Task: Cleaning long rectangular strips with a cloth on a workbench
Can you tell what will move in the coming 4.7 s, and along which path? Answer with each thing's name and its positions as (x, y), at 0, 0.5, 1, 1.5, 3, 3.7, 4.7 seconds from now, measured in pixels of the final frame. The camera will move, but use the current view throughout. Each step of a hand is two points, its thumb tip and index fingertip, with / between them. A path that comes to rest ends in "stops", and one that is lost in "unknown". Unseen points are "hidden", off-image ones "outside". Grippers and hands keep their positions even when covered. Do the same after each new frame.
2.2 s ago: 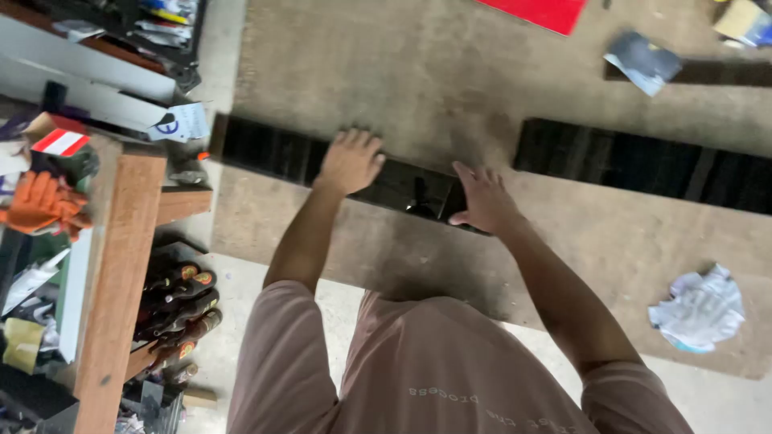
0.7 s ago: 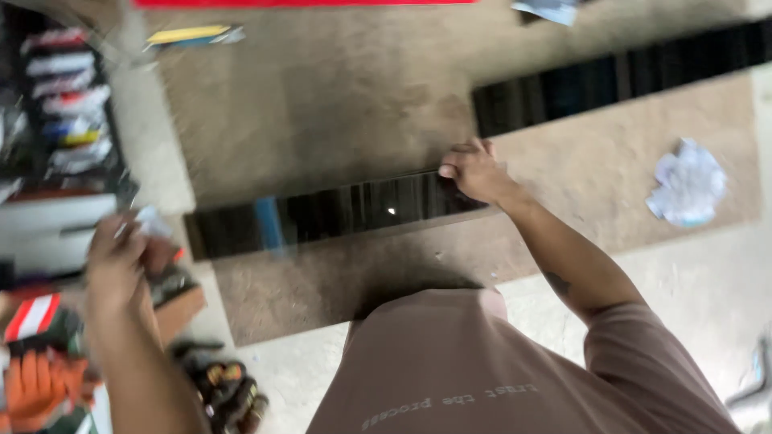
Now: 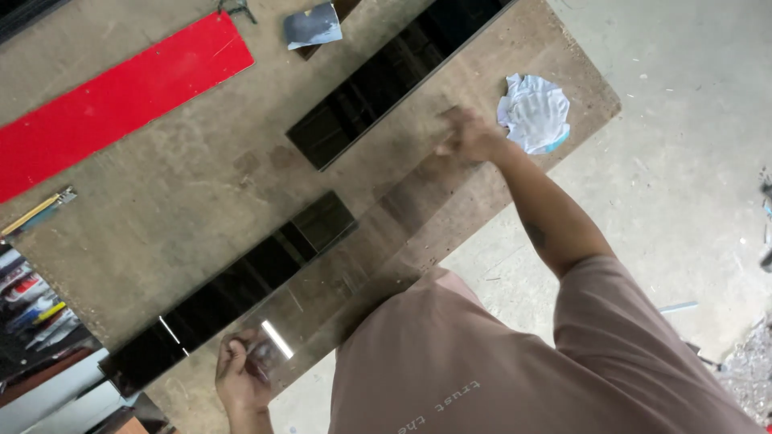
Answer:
white and light blue cloth: (534, 113) (522, 107) (291, 343) (265, 345) (290, 374) (295, 389) (491, 132)
long tinted glass strip: (359, 259) (370, 253) (372, 255) (344, 300) (373, 294) (391, 296) (361, 275)
left hand: (234, 339)/(249, 338) (228, 370)/(261, 349) (226, 372)/(264, 332) (204, 396)/(252, 337) (307, 352)/(310, 360) (295, 372)/(296, 372) (252, 387)/(238, 398)
right hand: (438, 153)/(439, 114) (519, 112)/(524, 95) (290, 382)/(272, 362) (282, 363)/(253, 356) (286, 379)/(286, 355) (284, 410)/(291, 375) (488, 124)/(490, 122)

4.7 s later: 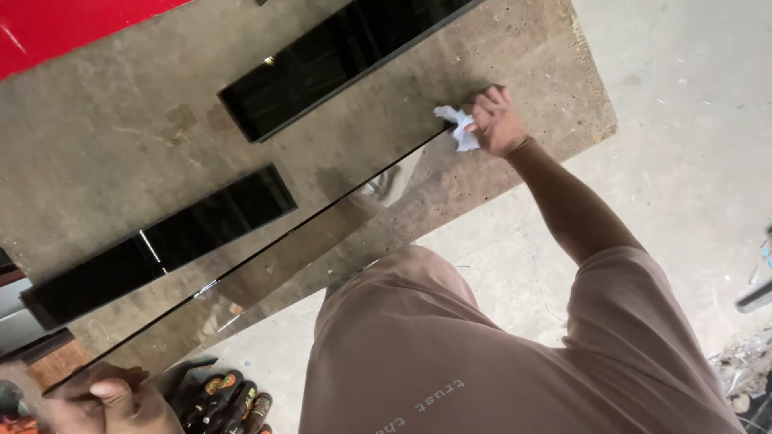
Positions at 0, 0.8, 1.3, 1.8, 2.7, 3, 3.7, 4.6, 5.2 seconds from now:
white and light blue cloth: (466, 125) (195, 336) (215, 306) (431, 156) (437, 147) (250, 309) (304, 277) (206, 284) (292, 231)
long tinted glass strip: (271, 268) (268, 333) (299, 270) (309, 255) (327, 255) (331, 239) (314, 276) (237, 286) (271, 257)
left hand: (100, 379)/(105, 378) (140, 405)/(62, 374) (180, 355)/(185, 340) (198, 349)/(203, 349) (215, 362)/(218, 360) (202, 350)/(208, 353) (124, 417)/(191, 371) (147, 361)/(172, 335) (155, 353)/(175, 332)
right hand: (465, 115)/(468, 113) (169, 384)/(181, 345) (238, 333)/(234, 316) (416, 158)/(417, 134) (419, 156)/(420, 132) (253, 351)/(235, 305) (318, 290)/(284, 288) (192, 316)/(191, 287) (275, 265)/(284, 232)

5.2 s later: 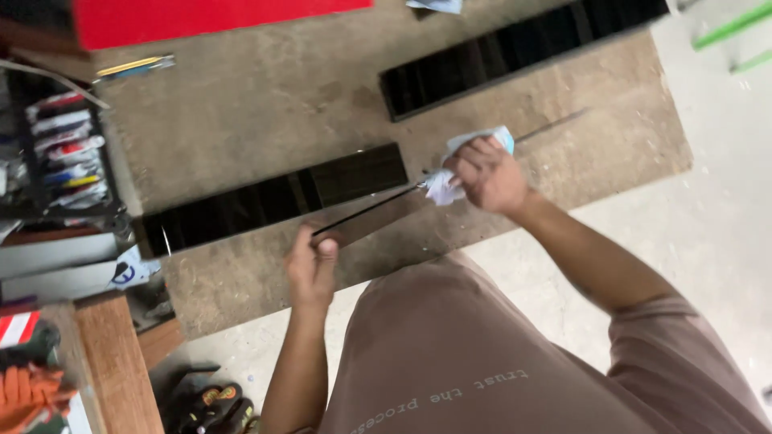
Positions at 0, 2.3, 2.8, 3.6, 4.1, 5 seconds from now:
white and light blue cloth: (464, 163) (438, 217) (368, 263) (542, 133) (587, 139) (587, 139)
long tinted glass strip: (449, 177) (463, 200) (479, 195) (436, 213) (444, 206) (458, 88)
left hand: (329, 241)/(333, 236) (346, 283)/(361, 291) (333, 285)/(359, 269) (329, 286)/(343, 288) (355, 276)/(355, 266) (285, 101)/(338, 76)
right hand: (445, 188)/(448, 168) (435, 232)/(438, 205) (368, 296)/(356, 271) (530, 143)/(539, 121) (601, 141)/(545, 155) (601, 63)/(603, 37)

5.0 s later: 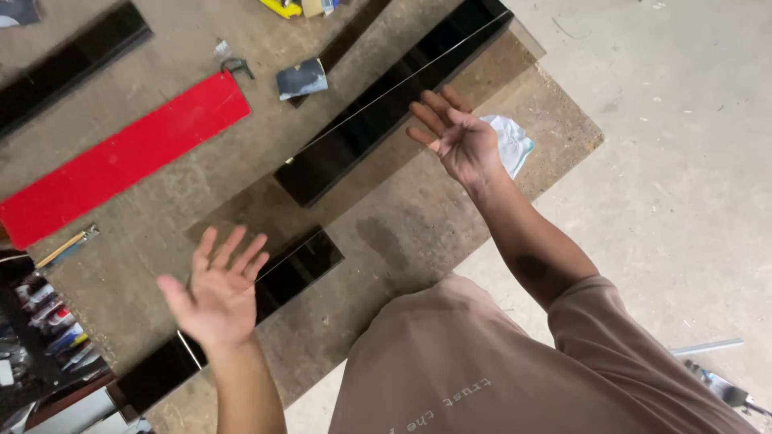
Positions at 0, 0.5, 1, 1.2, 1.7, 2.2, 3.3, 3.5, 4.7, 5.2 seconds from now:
long tinted glass strip: (362, 151) (386, 117) (390, 113) (389, 111) (394, 99) stops
long tinted glass strip: (247, 306) (247, 306) (247, 306) (247, 306) (247, 306) (247, 306) (255, 297) (256, 296) (320, 312) (340, 287)
left hand: (157, 286)/(208, 231) (262, 187)/(259, 180) (268, 180)/(267, 175) (264, 176)/(267, 174) (187, 227)/(170, 217) (150, 344)/(142, 348) (141, 367)/(149, 363) (136, 369)/(142, 364) unknown
right hand: (448, 113)/(442, 90) (437, 75)/(432, 58) (431, 70)/(424, 57) (447, 72)/(432, 93) (434, 175)/(427, 178) (308, 283)/(274, 246) (291, 250)/(307, 241) (296, 246)/(307, 239) (388, 198)/(397, 190) (396, 180)/(408, 170)

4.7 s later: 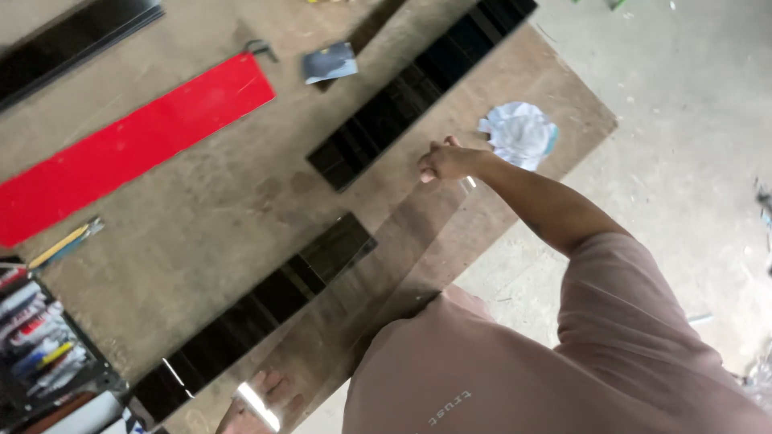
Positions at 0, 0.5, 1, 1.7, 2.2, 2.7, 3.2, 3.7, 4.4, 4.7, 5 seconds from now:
white and light blue cloth: (520, 134) (520, 134) (520, 137) (384, 256) (456, 153) (452, 162) (420, 191) (325, 285) (305, 344) (353, 300) (423, 233)
long tinted glass strip: (347, 304) (372, 276) (377, 277) (381, 259) (380, 260) (372, 275) (378, 268) (380, 243) (383, 286) (416, 250) (444, 212)
right hand: (419, 183)/(424, 176) (427, 165)/(434, 156) (519, 155)/(508, 140) (369, 275)/(363, 249) (434, 163)/(439, 142) (424, 173)/(432, 145) (408, 195)/(403, 192) (291, 323)/(294, 319) (301, 359)/(283, 349) (350, 304)/(347, 296) (419, 229)/(414, 221)

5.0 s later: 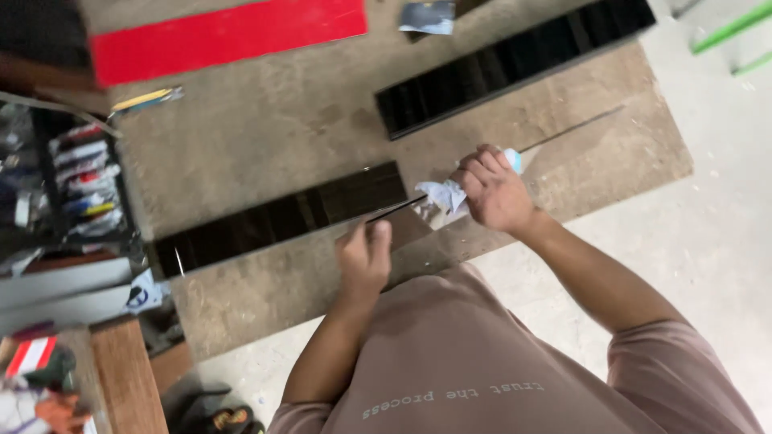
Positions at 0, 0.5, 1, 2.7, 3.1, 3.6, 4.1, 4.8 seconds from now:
white and light blue cloth: (461, 190) (583, 122) (604, 88) (420, 202) (443, 199) (487, 164) (473, 143) (479, 127)
long tinted glass strip: (489, 178) (461, 181) (487, 169) (469, 177) (470, 182) (487, 164) (473, 140) (467, 134)
left hand: (376, 222)/(380, 240) (348, 216)/(356, 235) (365, 233)/(364, 233) (311, 218)/(349, 224) (336, 215)/(352, 227) (306, 207)/(352, 219) (368, 199)/(377, 195) (351, 203)/(364, 211)
right hand: (459, 182)/(457, 176) (579, 120)/(577, 113) (610, 97)/(605, 81) (418, 220)/(411, 200) (433, 232)/(419, 208) (497, 179)/(474, 173) (474, 157)/(457, 144) (466, 142)/(471, 142)

